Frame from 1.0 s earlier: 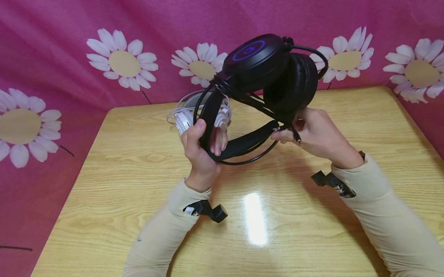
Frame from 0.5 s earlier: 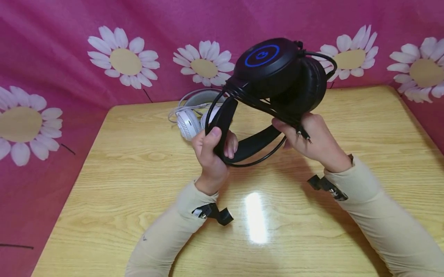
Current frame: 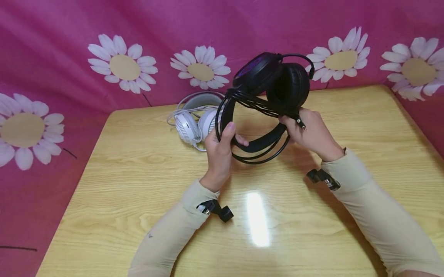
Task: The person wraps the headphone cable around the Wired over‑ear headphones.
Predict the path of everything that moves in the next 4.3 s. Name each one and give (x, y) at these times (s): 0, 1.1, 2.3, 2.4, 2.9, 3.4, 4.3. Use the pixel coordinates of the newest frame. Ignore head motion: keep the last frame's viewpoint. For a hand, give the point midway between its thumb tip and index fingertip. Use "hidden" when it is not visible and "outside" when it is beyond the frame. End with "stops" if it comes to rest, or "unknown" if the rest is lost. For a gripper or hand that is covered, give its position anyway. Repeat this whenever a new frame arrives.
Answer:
black over-ear headphones: (264, 105) (267, 111) (266, 103) (266, 101) (265, 110) (267, 112) (263, 120)
left hand: (237, 130) (240, 118) (237, 112) (237, 112) (235, 113) (242, 111) (245, 114)
right hand: (283, 122) (296, 116) (278, 127) (277, 126) (301, 104) (291, 99) (278, 112)

